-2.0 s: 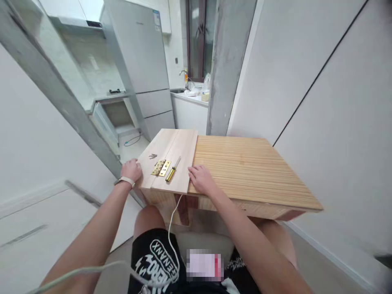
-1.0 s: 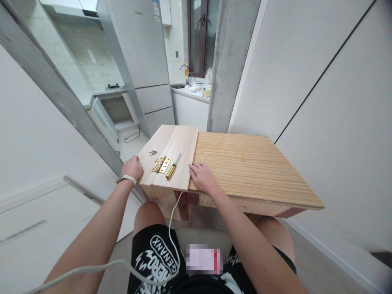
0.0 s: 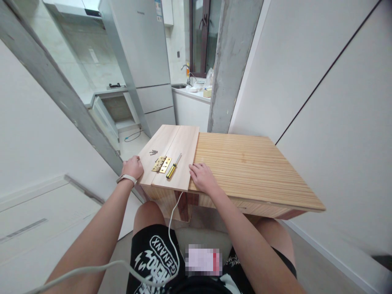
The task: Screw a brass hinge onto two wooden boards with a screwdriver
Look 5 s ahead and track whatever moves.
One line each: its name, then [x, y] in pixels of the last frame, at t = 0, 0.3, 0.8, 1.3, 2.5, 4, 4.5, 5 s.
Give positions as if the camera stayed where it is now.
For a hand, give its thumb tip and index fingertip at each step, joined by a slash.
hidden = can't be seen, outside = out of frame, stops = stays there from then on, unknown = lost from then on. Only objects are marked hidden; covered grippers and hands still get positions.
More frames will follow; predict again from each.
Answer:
light wooden board: [156, 151] [155, 151] [155, 152] [156, 152] [188, 157] [198, 158] stops
light wooden board: [179, 155] [179, 155] [179, 155] [179, 155] [216, 159] [227, 159] stops
brass hinge: [162, 164] [162, 164] [162, 164] [162, 164] [162, 164] [162, 164] [162, 164] [210, 172]
yellow and black screwdriver: [173, 168] [173, 168] [173, 168] [173, 168] [173, 168] [230, 168] [236, 164] [242, 169]
left hand: [140, 161]/[140, 158] [140, 161]/[140, 159] [140, 160]/[139, 158] [141, 162]/[140, 159] [176, 168]/[175, 163] [192, 161]/[192, 163] [192, 166]/[192, 163] [204, 177]/[203, 170]
right hand: [191, 172]/[188, 167] [191, 171]/[188, 167] [191, 171]/[188, 166] [192, 171]/[189, 168] [230, 176]/[228, 172] [230, 173]/[231, 173] [234, 169]/[239, 169] [212, 182]/[214, 165]

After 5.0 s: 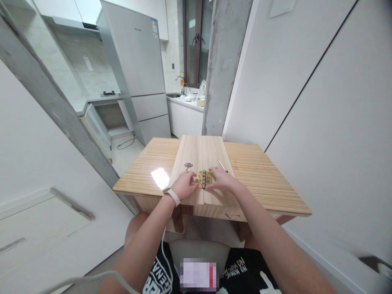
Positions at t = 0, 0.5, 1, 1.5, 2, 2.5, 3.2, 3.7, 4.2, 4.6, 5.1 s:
brass hinge: [204, 179] [203, 180] [205, 179] [209, 179] [220, 152] hidden hidden hidden hidden hidden hidden
left hand: [198, 184]/[197, 177] [199, 186]/[197, 176] [200, 181]/[198, 176] [201, 177]/[199, 178] [202, 157]/[203, 158] [211, 145]/[209, 144] [212, 142]/[209, 141] [209, 146]/[206, 146] [210, 148]/[208, 147] [209, 149]/[206, 149] [205, 159]/[213, 158]
right hand: [206, 189]/[208, 172] [207, 190]/[207, 171] [208, 191]/[207, 168] [210, 177]/[213, 166] [216, 157]/[216, 159] [224, 146]/[222, 145] [226, 142]/[226, 142] [223, 145]/[225, 147] [228, 147]/[227, 148] [224, 152]/[224, 153] [233, 167]/[226, 160]

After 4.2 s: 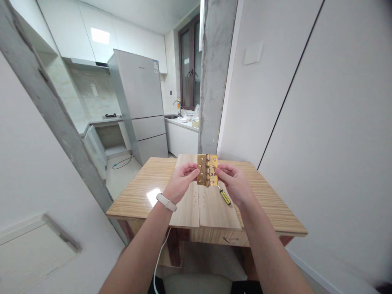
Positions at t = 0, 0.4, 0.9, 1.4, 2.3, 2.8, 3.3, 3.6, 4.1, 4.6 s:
brass hinge: [208, 170] [205, 172] [209, 179] [210, 179] [210, 173] [208, 174] [204, 179] [204, 179] [201, 192] [199, 199]
left hand: [201, 170]/[200, 169] [200, 171]/[198, 171] [196, 181]/[203, 180] [199, 183]/[205, 181] [201, 176]/[208, 173] [197, 175]/[197, 176] [201, 180]/[198, 180] [200, 181]/[199, 181] [201, 190]/[197, 190] [195, 197]/[195, 197]
right hand: [216, 169]/[216, 170] [213, 174]/[214, 174] [222, 187]/[215, 181] [221, 187]/[219, 180] [219, 178]/[216, 171] [216, 176]/[216, 177] [208, 179]/[212, 181] [208, 179]/[210, 182] [204, 191]/[208, 192] [204, 197]/[205, 199]

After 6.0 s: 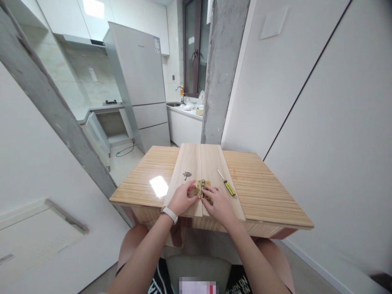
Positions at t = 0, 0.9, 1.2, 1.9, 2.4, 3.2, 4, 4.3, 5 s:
right hand: [203, 199]/[200, 190] [204, 199]/[200, 190] [204, 199]/[200, 190] [208, 197]/[209, 186] stops

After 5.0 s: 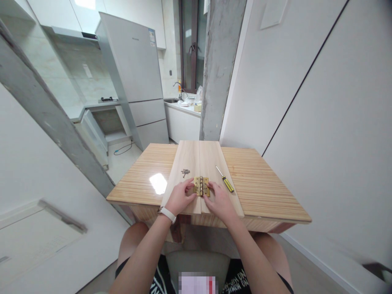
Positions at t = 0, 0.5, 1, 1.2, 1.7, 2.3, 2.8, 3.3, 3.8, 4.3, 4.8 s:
small dark screw: hidden hidden [184, 174] [187, 177] [192, 179] [191, 179] [192, 177] [192, 175] [190, 176] stops
left hand: [195, 195]/[195, 178] [193, 190]/[194, 179] [183, 175]/[183, 176] [185, 176]/[186, 177] [183, 182]/[186, 180] [190, 179]/[194, 180] [190, 177]/[194, 179] [190, 175]/[194, 176] [190, 174]/[192, 174] [189, 175]/[189, 176] [186, 177]/[188, 178]
right hand: [206, 195]/[207, 185] [207, 195]/[206, 185] [208, 192]/[209, 184] [209, 192]/[209, 184] [199, 211]/[199, 198] [200, 214]/[196, 207] [200, 210]/[197, 204] [199, 206]/[197, 201] [200, 207]/[197, 202] [202, 204]/[200, 197] [205, 200]/[201, 197]

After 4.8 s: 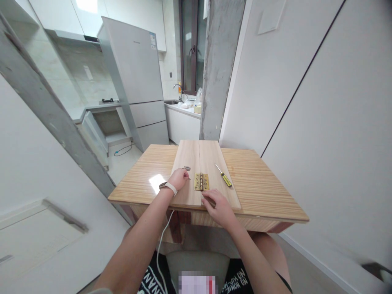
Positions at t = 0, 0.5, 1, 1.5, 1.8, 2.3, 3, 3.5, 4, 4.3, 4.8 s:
yellow and black screwdriver: [225, 178] [225, 178] [225, 178] [225, 178] [225, 178] [224, 177] [220, 159] [201, 160] [199, 160] [197, 157] [196, 156]
small dark screw: [189, 178] [193, 172] [198, 170] stops
left hand: [186, 177]/[188, 179] [190, 172]/[191, 172] [196, 172]/[199, 170] [196, 173]/[201, 172] [197, 174]/[202, 173] [197, 174]/[200, 172] [198, 175]/[199, 169] [198, 175]/[199, 168] [198, 174]/[199, 168] [198, 174]/[199, 170] [198, 174]/[199, 172]
right hand: [204, 199]/[201, 196] [204, 199]/[201, 196] [204, 200]/[201, 196] [205, 201]/[202, 196] [204, 201]/[201, 196] [227, 181]/[228, 177] [226, 159]/[224, 156] [210, 158]/[205, 159] [208, 158]/[203, 158] [207, 156]/[200, 158] [199, 153]/[198, 153]

